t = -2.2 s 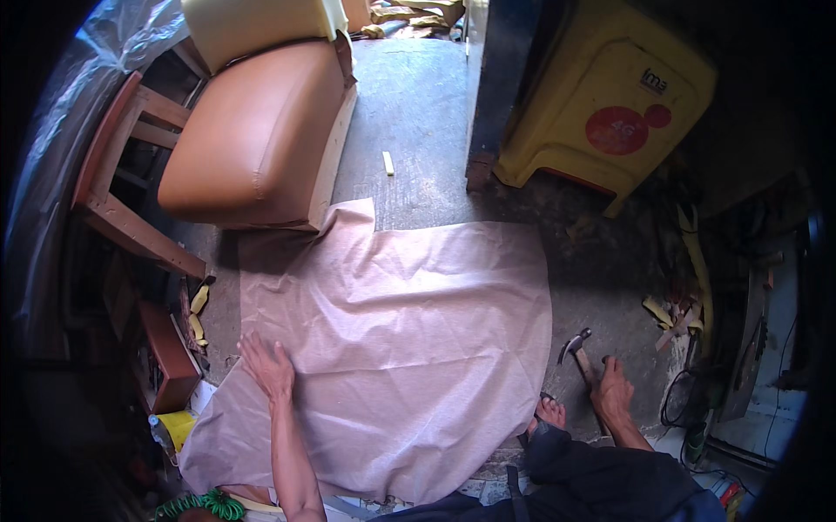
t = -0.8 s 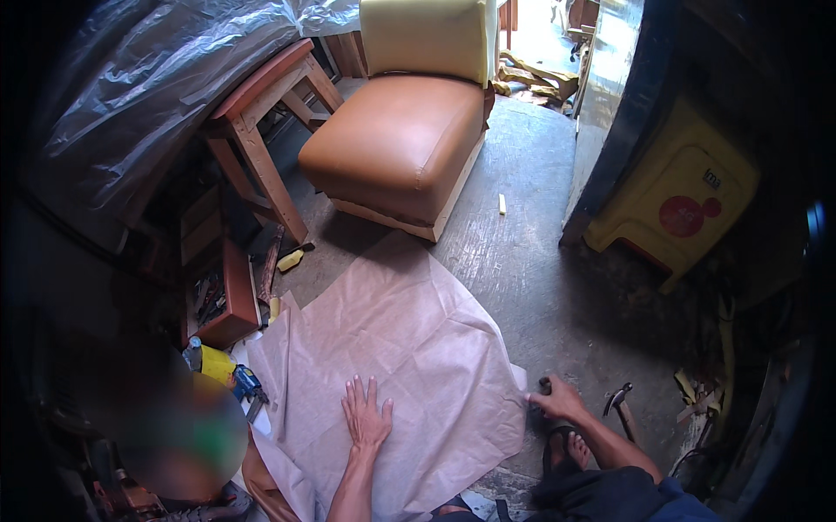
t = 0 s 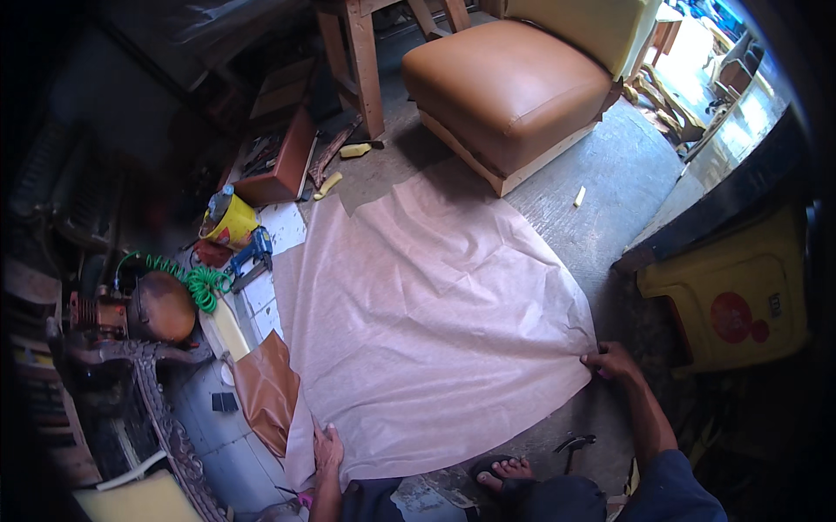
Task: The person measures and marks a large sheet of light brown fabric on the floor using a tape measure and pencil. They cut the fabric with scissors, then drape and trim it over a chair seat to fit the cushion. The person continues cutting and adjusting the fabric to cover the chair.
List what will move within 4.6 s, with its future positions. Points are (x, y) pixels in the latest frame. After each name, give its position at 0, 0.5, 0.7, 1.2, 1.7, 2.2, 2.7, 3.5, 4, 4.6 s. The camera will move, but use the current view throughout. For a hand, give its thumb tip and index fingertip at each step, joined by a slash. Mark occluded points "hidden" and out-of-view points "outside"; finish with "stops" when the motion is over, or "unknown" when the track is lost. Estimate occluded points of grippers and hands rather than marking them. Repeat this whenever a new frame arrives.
large light brown fabric sheet: (431, 326) (415, 345) (418, 344) (426, 335) (428, 344) (424, 337) stops
pink and teal tape measure: hidden hidden hidden hidden hidden (586, 381) (515, 443) (601, 443) (588, 442) (581, 442)
left hand: (331, 424)/(310, 416) (328, 423)/(306, 410) (323, 410)/(303, 397) (312, 393)/(293, 378) (337, 404)/(316, 386) (426, 431)/(411, 408) (522, 450)/(510, 440) (527, 356)/(514, 320) (548, 385)/(534, 350) (544, 384)/(528, 349)
right hand: (583, 360)/(588, 358) (568, 373)/(567, 340) (580, 350)/(596, 314) (590, 366)/(599, 354) (593, 374)/(604, 361) (579, 374)/(579, 378) (524, 414)/(514, 397) (598, 438)/(594, 441) (585, 437)/(582, 437) (580, 437)/(576, 437)

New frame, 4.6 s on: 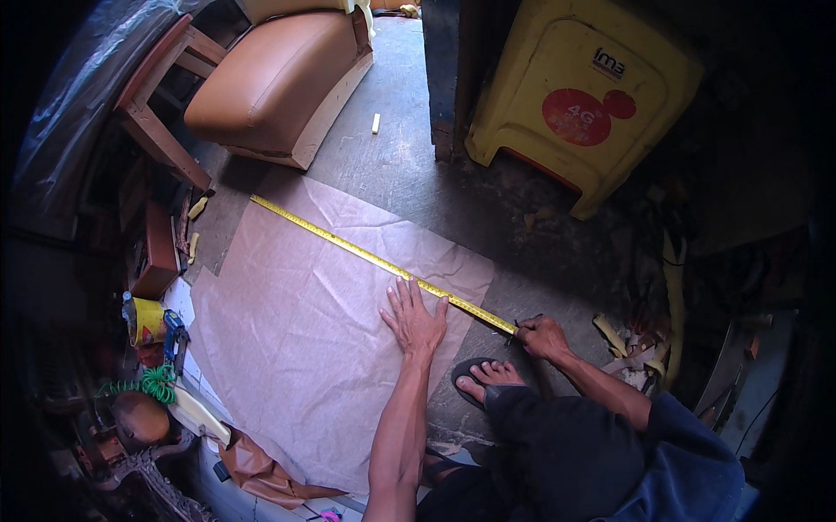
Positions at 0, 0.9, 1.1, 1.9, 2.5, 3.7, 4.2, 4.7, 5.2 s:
large light brown fabric sheet: (333, 326) (333, 326) (333, 326) (333, 326) (333, 326) (333, 326) (333, 326) (323, 325) (322, 295)
pink and teal tape measure: (525, 334) (498, 373) (454, 407) (425, 471) (393, 478) (386, 449) (389, 454) (357, 456) (375, 424)
chair with brown seat and yellow foam back: (281, 76) (281, 76) (281, 76) (281, 76) (281, 76) (281, 76) (285, 70) (301, 37) (301, 37)
left hand: (444, 301)/(409, 279) (432, 332)/(428, 324) (419, 368)/(436, 371) (420, 437)/(431, 451) (407, 450)/(411, 456) (370, 428)/(372, 430) (371, 434)/(373, 431) (337, 438)/(341, 438) (347, 411)/(352, 406)
right hand: (518, 330)/(518, 332) (481, 361)/(477, 365) (450, 395)/(452, 374) (501, 383)/(513, 372) (466, 325)/(468, 331) (381, 244)/(361, 218) (317, 132)/(284, 134) (374, 220)/(381, 198) (379, 210)/(369, 182)

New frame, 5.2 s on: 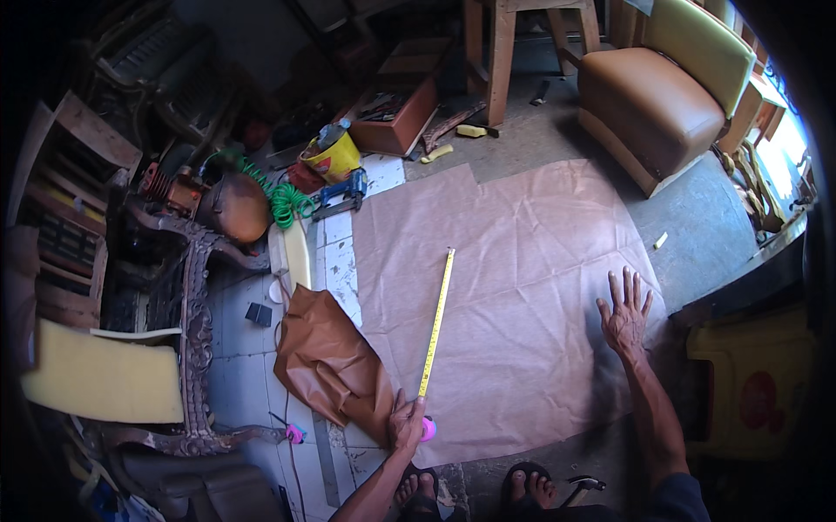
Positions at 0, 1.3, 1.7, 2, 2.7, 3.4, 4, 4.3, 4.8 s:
large light brown fabric sheet: (503, 307) (577, 306) (577, 306) (577, 306) (577, 306) (577, 306) (577, 306) (577, 306) (506, 284)
pink and teal tape measure: (425, 428) hidden hidden (492, 307) (572, 317) (583, 346) (416, 481) (331, 452) (408, 415)
left hand: (421, 399)/(424, 398) (374, 389)/(386, 394) (493, 245)/(489, 260) (517, 285)/(506, 291) (605, 312)/(588, 309) (614, 334)/(598, 335) (427, 454)/(432, 458) (313, 424)/(299, 423) (404, 386)/(404, 376)
right hand: (606, 302)/(620, 276) (577, 482)/(588, 465) (642, 504)/(656, 476) outside/(541, 514) outside outside outside/(540, 519) (574, 459)/(575, 449) (416, 390)/(419, 356)

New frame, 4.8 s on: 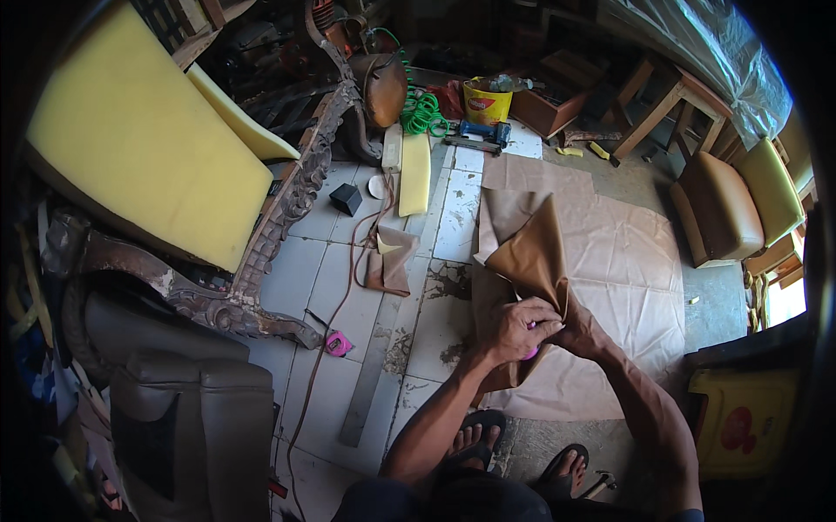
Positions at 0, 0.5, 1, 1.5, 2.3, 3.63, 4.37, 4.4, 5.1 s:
large light brown fabric sheet: (575, 281) (578, 286) (576, 281) (575, 253) stops
pink and teal tape measure: (529, 347) hidden hidden hidden hidden (484, 266) (524, 156) (523, 156) (525, 173)
long metal ruler: (395, 300) (403, 295) (404, 279) (368, 393) (436, 225) (436, 225) hidden hidden hidden
left hand: (540, 317)/(540, 308) (392, 371)/(361, 367) (378, 401)/(370, 406) (358, 457)/(349, 460) (484, 378)/(480, 352) (432, 248)/(443, 265) (522, 189)/(511, 182) (521, 190)/(512, 182) (529, 195)/(520, 188)
right hand: (546, 325)/(551, 297) (577, 325)/(574, 328) (542, 317)/(542, 317) (463, 376)/(453, 357) (543, 396)/(551, 374) (575, 459)/(578, 453) (575, 109)/(573, 106) (567, 101)/(566, 99) (545, 92)/(541, 84)

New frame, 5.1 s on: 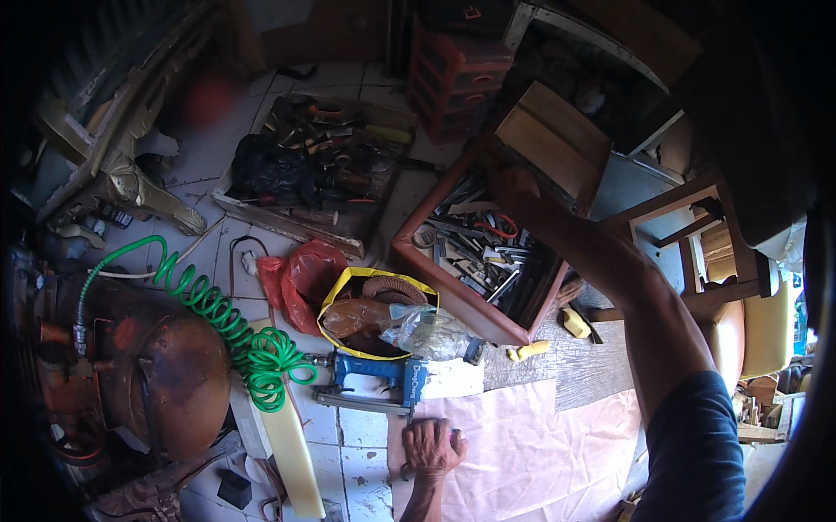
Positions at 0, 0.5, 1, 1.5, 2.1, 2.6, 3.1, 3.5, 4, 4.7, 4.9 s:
pink and teal tape measure: (453, 436) (453, 436) (456, 436) (463, 444) (519, 485) (519, 485) (519, 485) (519, 485) (527, 480) outside outside
long green pencil: hidden hidden hidden (607, 331) (618, 443) hidden hidden hidden hidden hidden hidden
dark green pencil: hidden hidden hidden hidden hidden hidden hidden hidden (557, 491) (561, 511) (570, 507)
left hand: (459, 435)/(446, 425) (456, 433)/(443, 424) (453, 431)/(440, 423) (447, 422)/(432, 414) (450, 447)/(439, 436) (452, 425)/(441, 401) (453, 431)/(443, 407) (445, 426)/(436, 405) (502, 481)/(502, 458) (549, 520)/(536, 508) (544, 518)/(536, 506)
right hand: (496, 179)/(489, 159) (502, 183)/(486, 157) (447, 258)/(446, 248) (664, 313)/(653, 301) (657, 430)/(652, 426) (544, 285)/(540, 275) (459, 243)/(463, 243) (499, 237)/(505, 241) (558, 496)/(551, 491) (559, 512)/(549, 505) (565, 509)/(552, 508)

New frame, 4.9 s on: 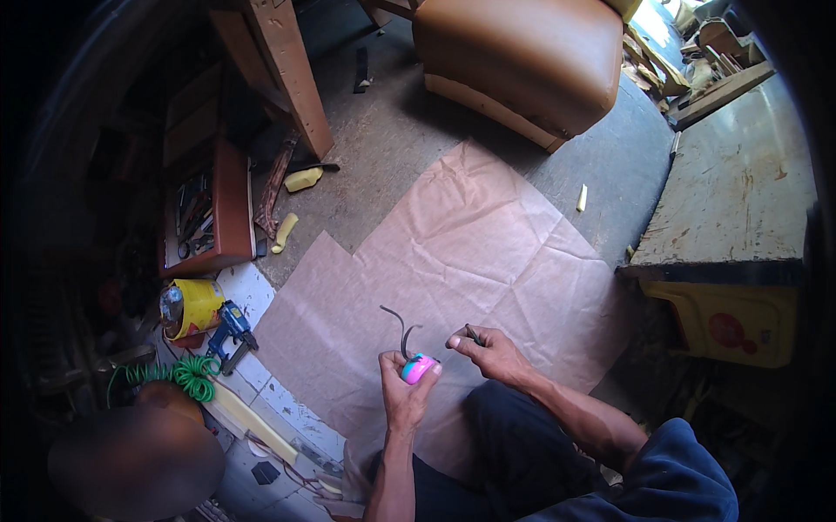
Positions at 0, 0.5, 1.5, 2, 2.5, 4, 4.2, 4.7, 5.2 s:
pink and teal tape measure: (419, 371) (421, 367) (329, 369) (335, 372) (338, 363) (337, 356) stops
dark green pencil: (474, 335) (448, 346) (515, 160) (518, 161) (512, 155) (477, 194) (414, 253) (398, 278) (400, 278)
left hand: (439, 367)/(410, 358) (416, 353)/(402, 346) (343, 364)/(333, 369) (349, 364)/(338, 371) (351, 358)/(339, 364) (352, 347)/(340, 353) stops
right hand: (451, 345)/(449, 348) (427, 358)/(432, 352) (505, 162)/(517, 160) (508, 164)/(515, 163) (506, 160)/(514, 158) (474, 205)/(476, 198) (416, 260)/(420, 253) (394, 285)/(396, 286) (395, 287)/(396, 288)

